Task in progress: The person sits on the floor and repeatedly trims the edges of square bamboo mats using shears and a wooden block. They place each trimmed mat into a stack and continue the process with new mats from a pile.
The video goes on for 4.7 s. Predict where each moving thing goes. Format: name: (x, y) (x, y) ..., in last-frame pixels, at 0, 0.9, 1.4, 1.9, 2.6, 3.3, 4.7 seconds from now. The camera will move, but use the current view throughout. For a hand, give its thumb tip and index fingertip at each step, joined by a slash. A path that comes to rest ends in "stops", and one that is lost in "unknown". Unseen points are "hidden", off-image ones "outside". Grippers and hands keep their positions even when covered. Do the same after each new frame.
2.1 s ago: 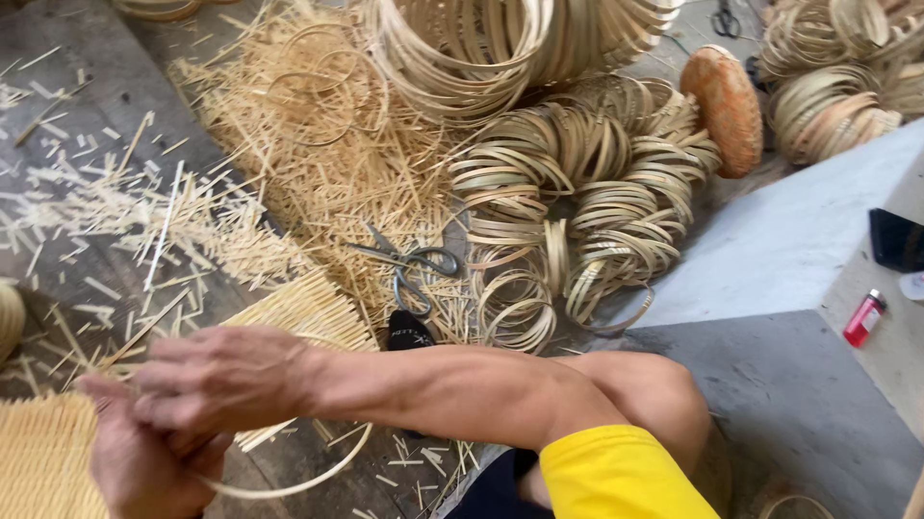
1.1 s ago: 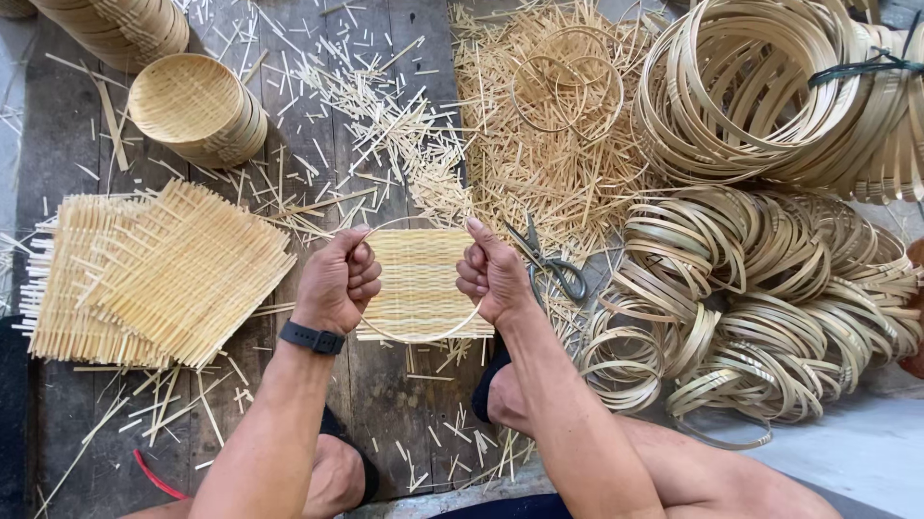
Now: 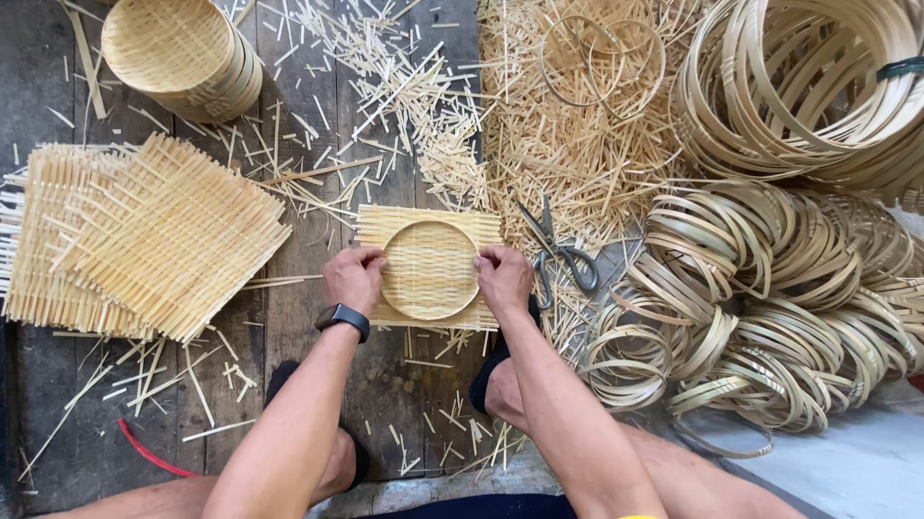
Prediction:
thin bamboo hoop: (429, 270) (435, 271) (429, 274) (452, 270) (435, 259) (434, 268) hidden
woven bamboo mat: (429, 268) (429, 268) (429, 268) (459, 251) (434, 263) (433, 269) (428, 253)
left hand: (380, 259)/(378, 252) (389, 261)/(383, 254) (384, 266)/(377, 257) (442, 228)/(445, 215) (430, 204)/(431, 211) (428, 205)/(419, 225) (452, 268)/(433, 224)
right hand: (478, 257)/(482, 251) (482, 260)/(488, 253) (479, 263)/(483, 254) (412, 328)/(429, 246) (429, 203)/(440, 215) (465, 207)/(445, 240) (540, 286)/(562, 261)

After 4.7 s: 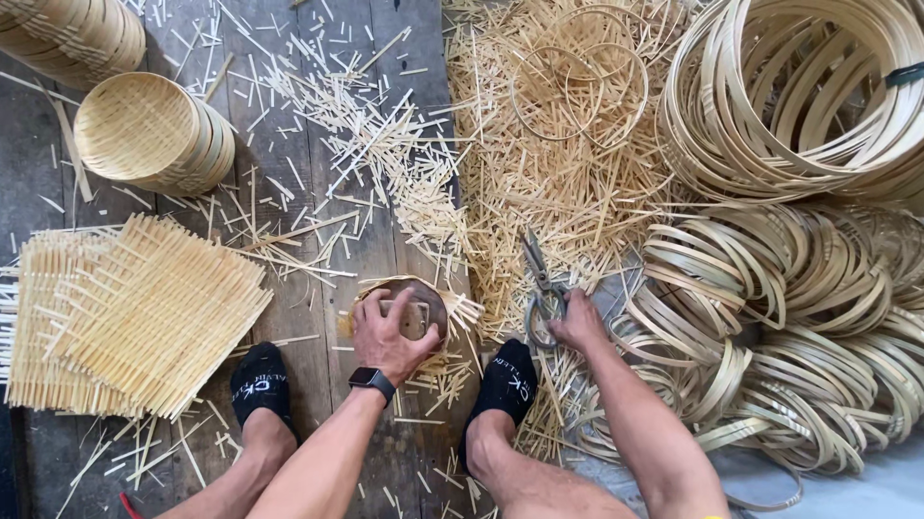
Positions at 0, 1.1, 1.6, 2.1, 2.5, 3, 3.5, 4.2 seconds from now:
woven bamboo mat: (410, 314) (435, 308) (426, 300) (422, 311) (415, 314) stops
round wooden block with handle: (409, 316) (437, 309) (429, 304) (429, 314) (422, 319) (425, 320) (417, 318) (411, 325)
metal shears: (544, 291) (504, 292) (491, 287) (496, 294) (498, 297) (499, 293) (493, 293) (489, 301)
left hand: (434, 328)/(411, 287) (452, 339)/(422, 274) (447, 334)/(442, 275) (430, 347)/(428, 280) (417, 352)/(434, 287) (436, 360)/(437, 298) (454, 344)/(419, 282) (434, 360)/(433, 298)
right hand: (548, 326)/(572, 297) (511, 300)/(533, 289) (512, 303)/(527, 284) (520, 300)/(530, 292) (516, 303)/(527, 293) (513, 299)/(530, 287) (505, 308)/(524, 288) (509, 310)/(522, 303)

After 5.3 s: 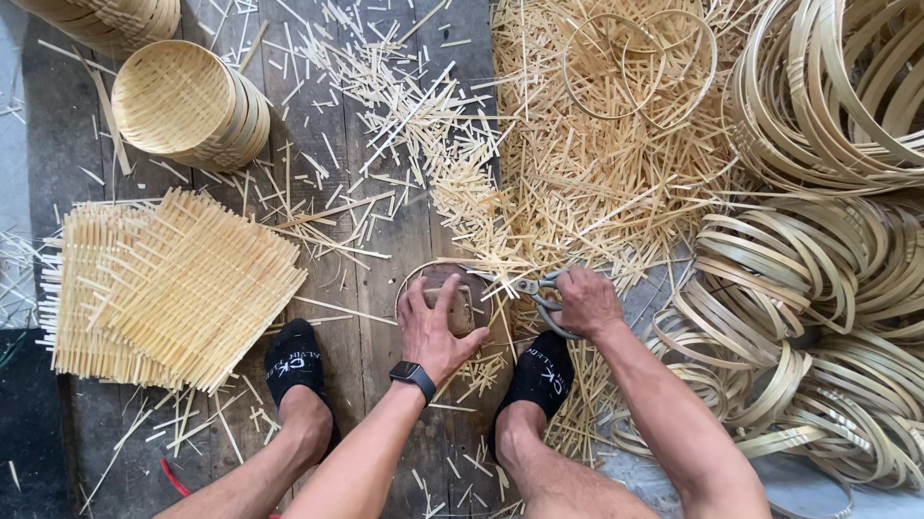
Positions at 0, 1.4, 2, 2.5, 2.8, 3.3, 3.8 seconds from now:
thin bamboo hoop: hidden (468, 313) (465, 318) (464, 303) (463, 293) (445, 295) (466, 292)
woven bamboo mat: (445, 306) hidden hidden hidden hidden (441, 296) (463, 293)
round wooden block with handle: (446, 307) (465, 320) (465, 318) (463, 299) (463, 292) (458, 302) (475, 298)
metal shears: (534, 290) (596, 261) stops
left hand: (478, 333)/(452, 276) (477, 275)/(471, 267) (427, 305)/(418, 297) (423, 302)/(425, 296) (452, 325)/(457, 319) (426, 313)/(424, 294) (437, 276)/(441, 264)
right hand: (547, 299)/(567, 285) (500, 301)/(505, 304) (520, 317)/(523, 319) (513, 315)/(516, 302) (494, 320)/(497, 320) (499, 304)/(504, 285) (463, 307)/(486, 299)

